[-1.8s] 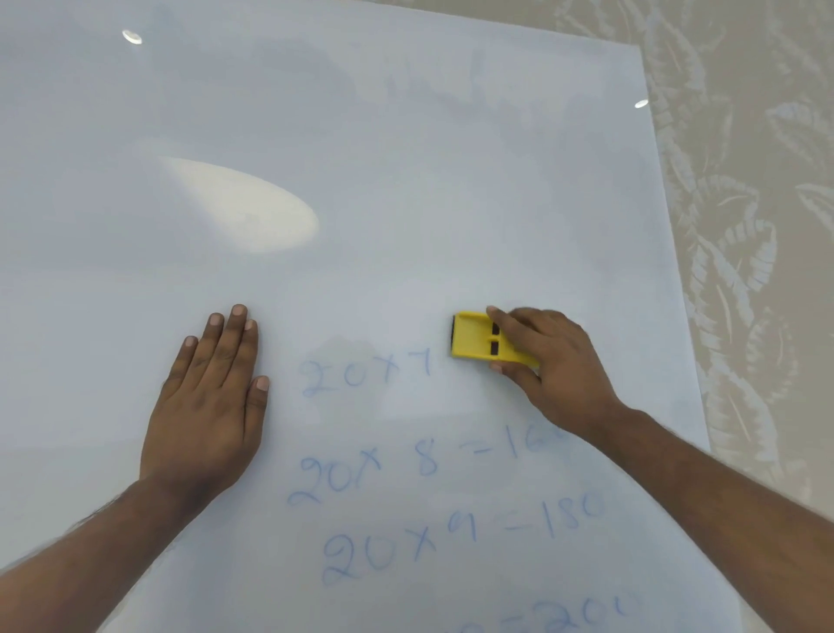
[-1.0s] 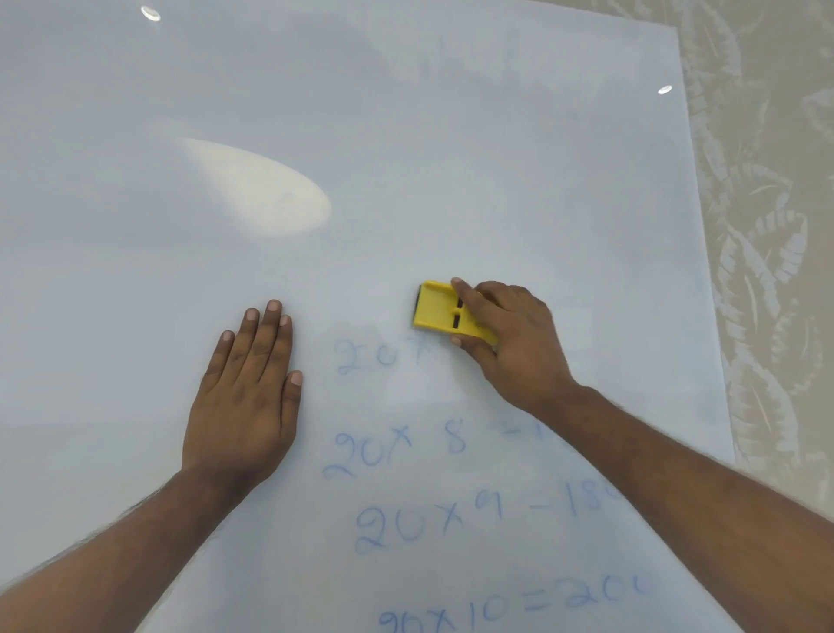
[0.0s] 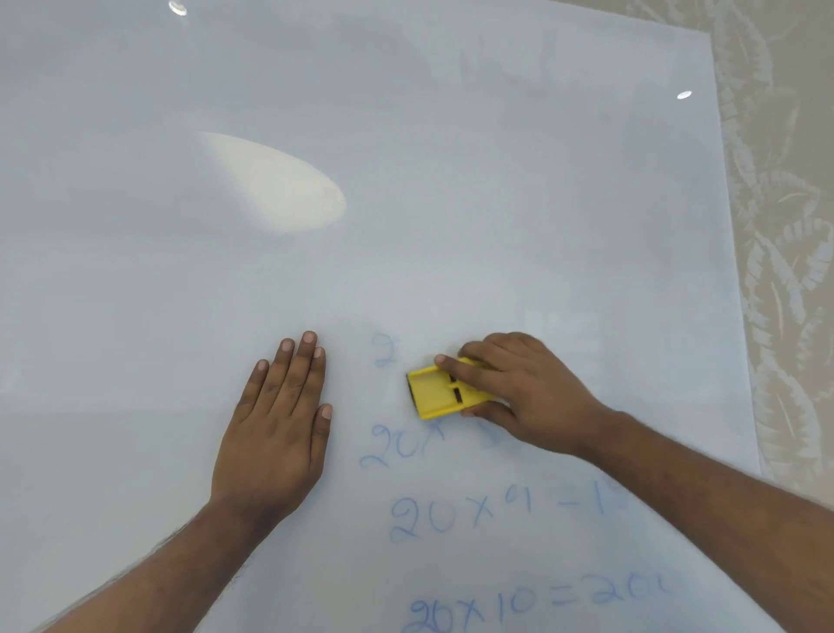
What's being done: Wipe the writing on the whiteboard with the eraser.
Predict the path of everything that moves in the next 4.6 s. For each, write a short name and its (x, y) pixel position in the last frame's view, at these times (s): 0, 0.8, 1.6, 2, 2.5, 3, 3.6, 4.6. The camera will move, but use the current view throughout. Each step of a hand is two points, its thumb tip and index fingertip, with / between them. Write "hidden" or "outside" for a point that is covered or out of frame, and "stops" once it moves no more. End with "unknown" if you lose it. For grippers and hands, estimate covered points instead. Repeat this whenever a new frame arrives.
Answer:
yellow whiteboard eraser: (465, 385) (452, 355) (427, 399) (462, 448) (481, 478) (547, 443) (596, 450) (646, 454)
left hand: (318, 403)/(308, 348) (312, 430)/(300, 374) (309, 445)/(299, 388) (306, 450)/(296, 393) (308, 455)/(298, 395) (342, 423)/(330, 367) (345, 446)/(329, 388) (347, 469)/(330, 409)
right hand: (463, 401)/(444, 351) (446, 374)/(438, 323) (419, 420)/(417, 364) (461, 463)/(447, 413) (488, 490)/(472, 440) (548, 459)/(534, 412) (595, 465)/(582, 419) (641, 472)/(634, 424)

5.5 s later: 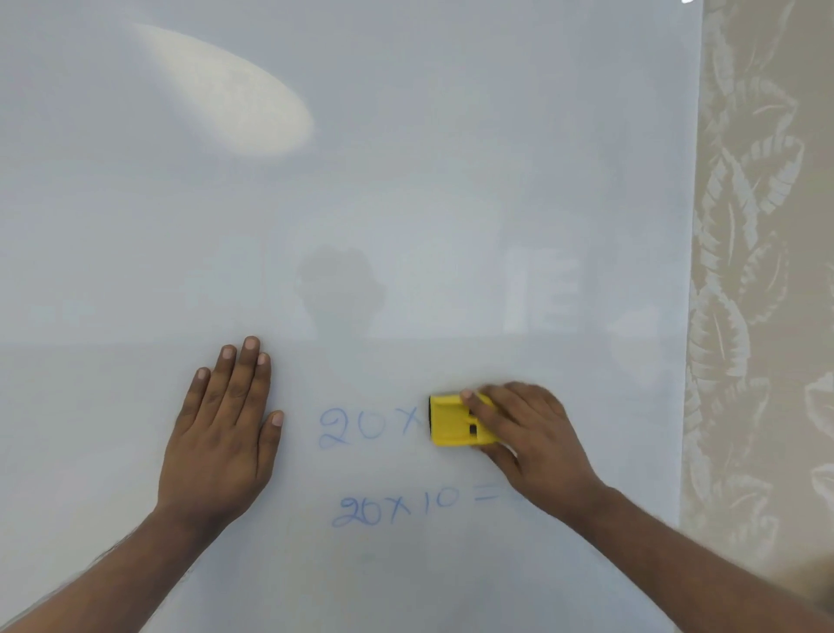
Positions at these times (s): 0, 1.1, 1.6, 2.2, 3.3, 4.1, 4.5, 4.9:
yellow whiteboard eraser: (481, 419) (421, 390) (405, 409) (400, 446) (447, 517) (531, 499) (574, 478) (562, 476)
left hand: (269, 409)/(252, 353) (260, 433)/(245, 376) (259, 441)/(244, 385) (258, 459)/(242, 402) (259, 471)/(242, 413) (296, 424)/(271, 368) (295, 424)/(269, 368) (304, 424)/(273, 370)
right hand: (483, 437)/(474, 394) (414, 404)/(421, 354) (397, 419)/(398, 370) (399, 448)/(392, 403) (454, 529)/(415, 516) (551, 505)/(507, 504) (588, 493)/(549, 482) (564, 496)/(543, 460)

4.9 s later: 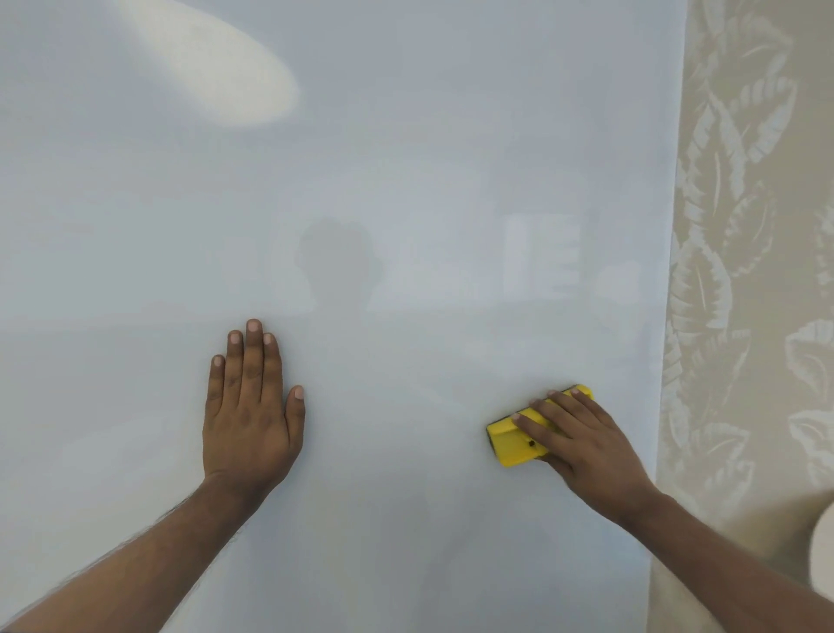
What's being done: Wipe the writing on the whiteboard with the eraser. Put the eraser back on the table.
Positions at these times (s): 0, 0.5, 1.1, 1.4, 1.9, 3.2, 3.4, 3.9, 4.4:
yellow whiteboard eraser: (540, 426) (500, 444) (517, 435) (443, 447) (385, 468) (783, 518) outside outside outside
left hand: (289, 383)/(256, 333) (292, 395)/(261, 339) (292, 400)/(266, 344) (293, 402)/(269, 347) (337, 499)/(346, 408) (718, 520)/(724, 454) outside outside outside
right hand: (542, 443)/(522, 412) (507, 457)/(494, 423) (490, 446)/(526, 412) (423, 460)/(454, 415) (365, 493)/(374, 424) (807, 573)/(824, 494) outside outside outside

